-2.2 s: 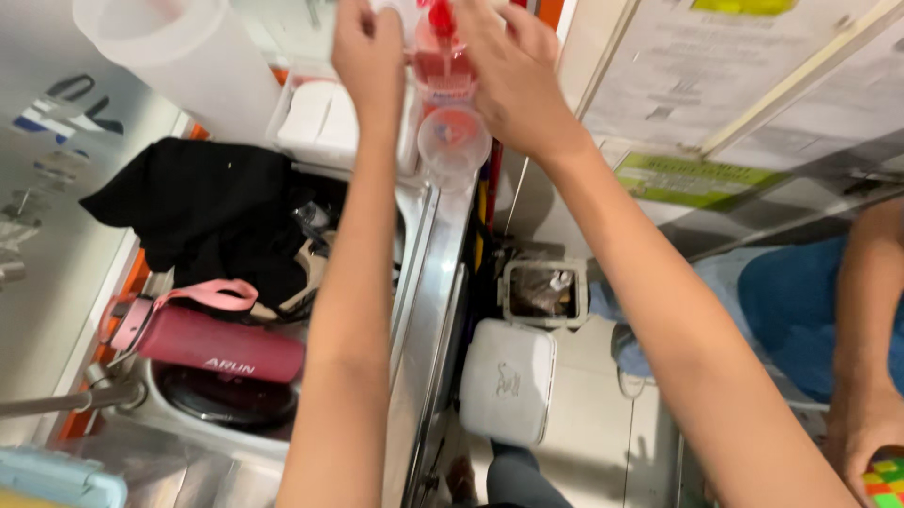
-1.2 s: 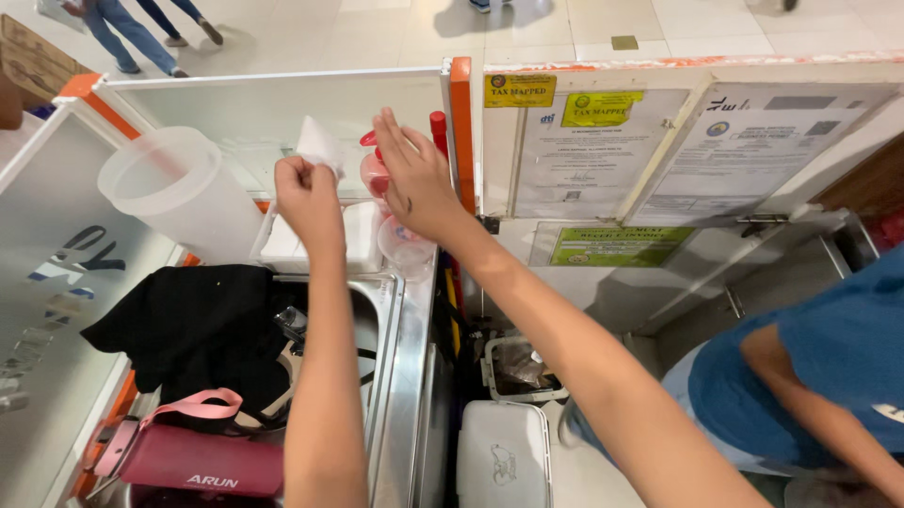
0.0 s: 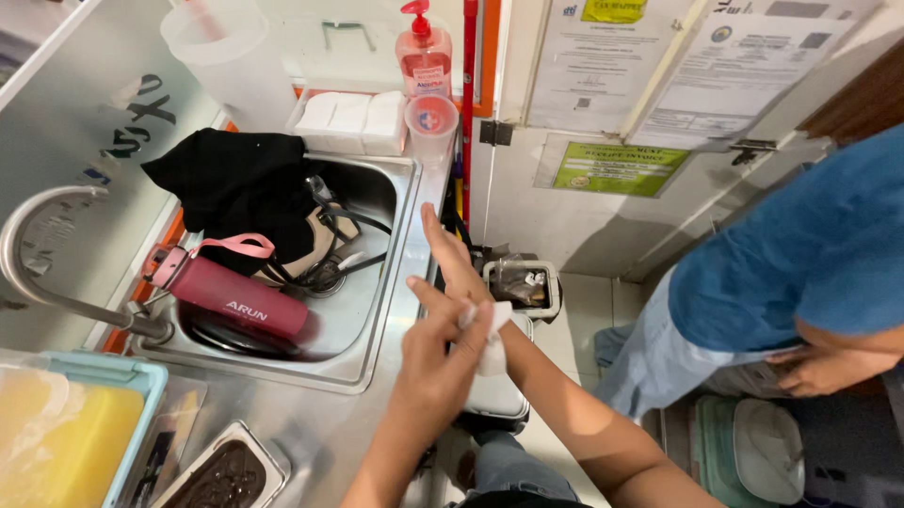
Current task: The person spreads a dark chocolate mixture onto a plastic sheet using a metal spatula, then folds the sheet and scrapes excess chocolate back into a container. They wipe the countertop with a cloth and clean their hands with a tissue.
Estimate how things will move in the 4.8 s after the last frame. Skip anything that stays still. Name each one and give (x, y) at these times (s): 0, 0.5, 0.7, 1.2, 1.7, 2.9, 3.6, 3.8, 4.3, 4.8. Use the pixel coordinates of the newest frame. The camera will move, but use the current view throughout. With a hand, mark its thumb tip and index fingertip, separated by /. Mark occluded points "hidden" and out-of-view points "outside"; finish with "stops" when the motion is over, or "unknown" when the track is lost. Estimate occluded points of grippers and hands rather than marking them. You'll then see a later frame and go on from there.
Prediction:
white tissue: (490, 336) (480, 336) (486, 350) (488, 344) (495, 345) (511, 345) (565, 325) (614, 328) (629, 300) hidden
left hand: (482, 324)/(484, 297) (470, 337)/(484, 309) (465, 349)/(489, 314) (485, 349)/(484, 325) (483, 330)/(483, 314) (514, 350)/(511, 294) (529, 341)/(532, 330) (509, 345)/(513, 339) (500, 346)/(502, 340) (496, 344)/(498, 340)
right hand: (413, 287)/(429, 211) (451, 352)/(431, 302) (463, 362)/(445, 326) (494, 358)/(468, 337) (508, 328)/(499, 321) (512, 339)/(492, 345) (573, 320)/(566, 328) (620, 312)/(616, 330) (642, 286)/(632, 299) (599, 264)/(597, 261)

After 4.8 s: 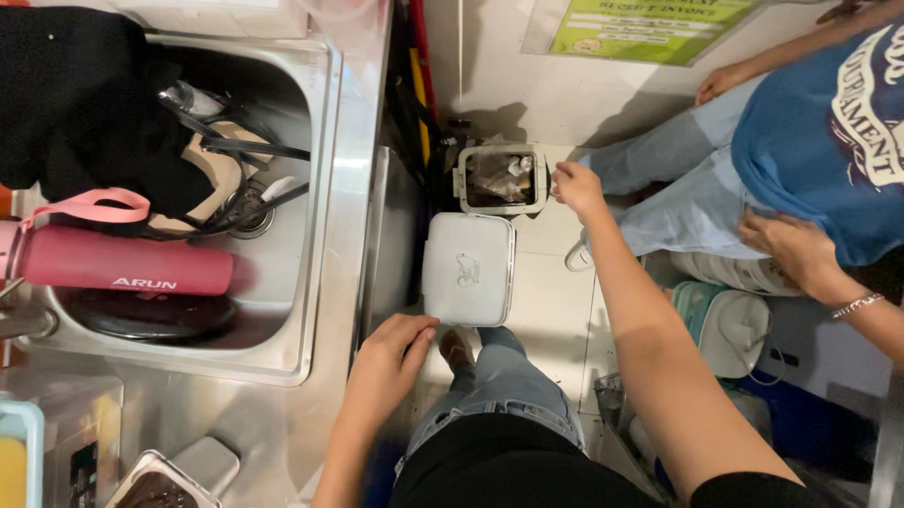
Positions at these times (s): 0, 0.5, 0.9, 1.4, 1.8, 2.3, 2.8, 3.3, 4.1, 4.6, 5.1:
white tissue: hidden hidden hidden hidden (453, 207) (416, 276) (417, 383) (379, 418) (462, 403) (509, 395) hidden
left hand: (428, 331)/(431, 321) (247, 71)/(246, 61) outside outside (422, 227)/(409, 210) (398, 256)/(387, 283) (375, 326)/(369, 330) (325, 415)/(387, 362) (466, 384)/(482, 361) (488, 415)/(510, 383) (518, 441)/(528, 411)
right hand: (555, 172)/(552, 165) (525, 240)/(519, 234) (536, 246)/(526, 243) (525, 217)/(513, 213) (490, 174)/(435, 210) (480, 279)/(374, 292) (478, 360)/(421, 270) (476, 458)/(432, 283) (368, 339)/(344, 251) (394, 339)/(370, 243) (374, 326)/(363, 231)

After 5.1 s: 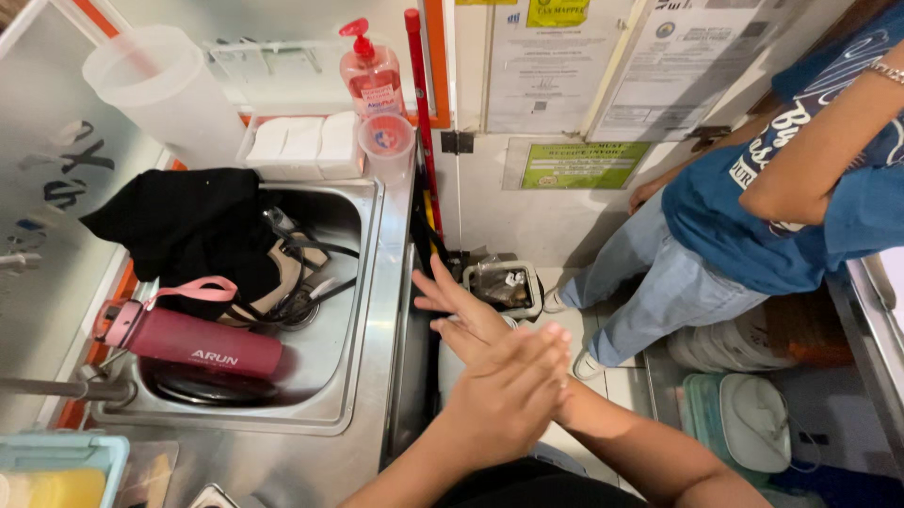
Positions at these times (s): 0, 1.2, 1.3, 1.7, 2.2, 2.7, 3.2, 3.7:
white tissue: hidden (404, 345) (409, 344) (442, 332) (485, 341) (460, 369) (486, 360) (497, 356)
left hand: (553, 387)/(557, 356) (399, 327)/(408, 311) (405, 325)/(413, 300) (429, 313)/(445, 302) (473, 361)/(478, 313) (426, 346)/(433, 334) (432, 339)/(444, 314) (422, 313)/(462, 281)
right hand: (439, 322)/(432, 260) (475, 362)/(442, 334) (467, 357)/(443, 334) (473, 372)/(439, 360) (492, 337)/(475, 352) (481, 377)/(456, 356) (486, 363)/(477, 344) (505, 369)/(490, 349)

